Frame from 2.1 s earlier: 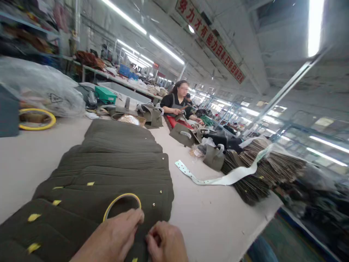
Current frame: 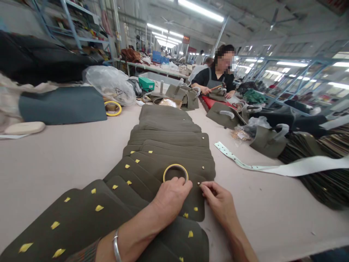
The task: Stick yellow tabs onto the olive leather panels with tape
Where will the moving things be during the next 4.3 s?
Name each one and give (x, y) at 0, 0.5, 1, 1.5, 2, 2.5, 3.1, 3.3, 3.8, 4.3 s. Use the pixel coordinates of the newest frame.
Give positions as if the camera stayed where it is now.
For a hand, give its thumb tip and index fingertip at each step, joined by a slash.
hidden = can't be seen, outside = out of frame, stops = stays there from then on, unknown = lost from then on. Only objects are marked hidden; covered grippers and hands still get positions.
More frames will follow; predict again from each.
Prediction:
yellow tape roll: (176, 178) (174, 177) (174, 177) (180, 177) (182, 182) (182, 181) (180, 175) stops
small yellow tape tab: (201, 185) (196, 183) (194, 183) (195, 193) (197, 208) stops
left hand: (184, 190)/(186, 191) (183, 188)/(186, 191) (183, 189)/(186, 192) (191, 190)/(196, 188) (194, 196)/(200, 182) (194, 193)/(193, 198) (191, 188)/(192, 190) (189, 188)/(191, 190) stops
right hand: (202, 185)/(200, 187) (202, 184)/(203, 179) (199, 183)/(197, 185) (197, 198)/(197, 200) (201, 195)/(196, 192) (201, 194)/(199, 198) (210, 191)/(209, 194) (206, 193)/(206, 197) (204, 194)/(205, 190) (204, 195)/(202, 196)

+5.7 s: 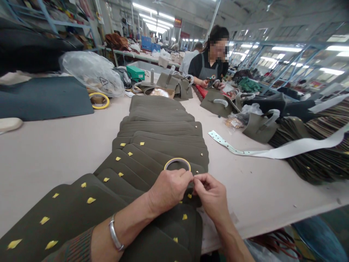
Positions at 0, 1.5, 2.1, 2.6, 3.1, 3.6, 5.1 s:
small yellow tape tab: hidden hidden hidden hidden (204, 172) (201, 180) hidden
left hand: (190, 180)/(188, 186) (185, 179)/(187, 180) (190, 181)/(195, 166) (189, 178)/(188, 181) (192, 177)/(189, 181) (187, 176)/(188, 176) (187, 175)/(189, 176)
right hand: (196, 179)/(194, 181) (196, 173)/(195, 177) (197, 181)/(192, 175) (197, 180)/(194, 182) (203, 171)/(204, 174) (203, 178)/(203, 182) (200, 185)/(198, 188)

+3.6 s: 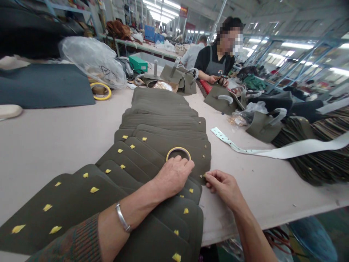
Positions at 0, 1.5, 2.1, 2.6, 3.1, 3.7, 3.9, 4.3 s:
small yellow tape tab: (203, 176) hidden (199, 184) (199, 184) (199, 184) (199, 184) (199, 184) hidden
left hand: (189, 171)/(190, 171) (190, 170)/(191, 171) (192, 173)/(199, 157) (192, 173)/(190, 176) (188, 171)/(188, 173) stops
right hand: (205, 174)/(204, 177) (202, 180)/(199, 184) (202, 175)/(197, 170) (200, 175)/(195, 177) (204, 164)/(203, 166) (206, 167)/(205, 168) (204, 165)/(201, 166) (199, 171)/(198, 176)

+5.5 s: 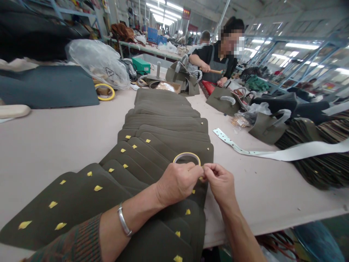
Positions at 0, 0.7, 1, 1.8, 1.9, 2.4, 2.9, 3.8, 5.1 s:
small yellow tape tab: (203, 167) (205, 167) (207, 169) (205, 184) (205, 186) hidden hidden (205, 184) (205, 184)
left hand: (197, 174)/(196, 177) (191, 172)/(191, 174) (190, 172)/(191, 174) (191, 174)/(195, 175) (193, 175)/(197, 175) (199, 179)/(204, 165) (196, 177)/(196, 181) (193, 178)/(192, 179) (198, 175)/(206, 164)
right hand: (205, 168)/(204, 171) (206, 167)/(205, 166) (211, 169)/(211, 170) (207, 180)/(205, 186) (207, 180)/(206, 189) (205, 177)/(200, 175) (205, 179)/(201, 182) (207, 164)/(207, 164) (208, 173)/(203, 169)

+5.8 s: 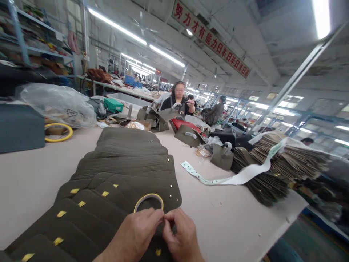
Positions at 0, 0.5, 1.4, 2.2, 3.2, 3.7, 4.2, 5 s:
small yellow tape tab: hidden (170, 211) (169, 226) hidden hidden hidden hidden hidden
left hand: (157, 220)/(160, 228) (158, 218)/(161, 225) (155, 218)/(157, 217) (154, 220)/(157, 219) (157, 222)/(165, 204) (158, 218)/(157, 224) (155, 218)/(155, 221) (153, 218)/(154, 221)
right hand: (170, 222)/(163, 226) (171, 206)/(170, 212) (170, 226)/(169, 231) (170, 227)/(168, 231) (166, 220)/(159, 221) (164, 216)/(163, 220) (171, 210)/(171, 213) (172, 212)/(170, 214)

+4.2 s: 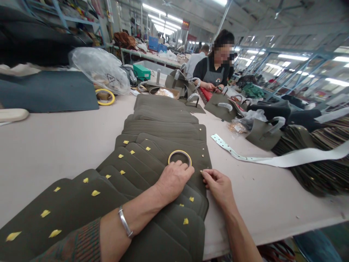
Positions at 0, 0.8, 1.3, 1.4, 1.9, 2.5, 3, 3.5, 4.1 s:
small yellow tape tab: (201, 171) (199, 172) (204, 180) (206, 182) (212, 191) (212, 191) (212, 191) (212, 191) hidden
left hand: (189, 174)/(188, 176) (186, 174)/(188, 176) (189, 173)/(191, 176) (189, 174)/(193, 176) (187, 171)/(191, 170) (192, 181)/(191, 179) (195, 175)/(194, 177) (189, 175)/(192, 176) (192, 178)/(200, 175)
right hand: (204, 172)/(202, 174) (203, 173)/(201, 175) (202, 180)/(202, 187) (203, 182)/(201, 187) (208, 176)/(204, 171) (209, 179)/(205, 174) (209, 182)/(208, 177) (208, 183)/(206, 180) (208, 169)/(205, 167)

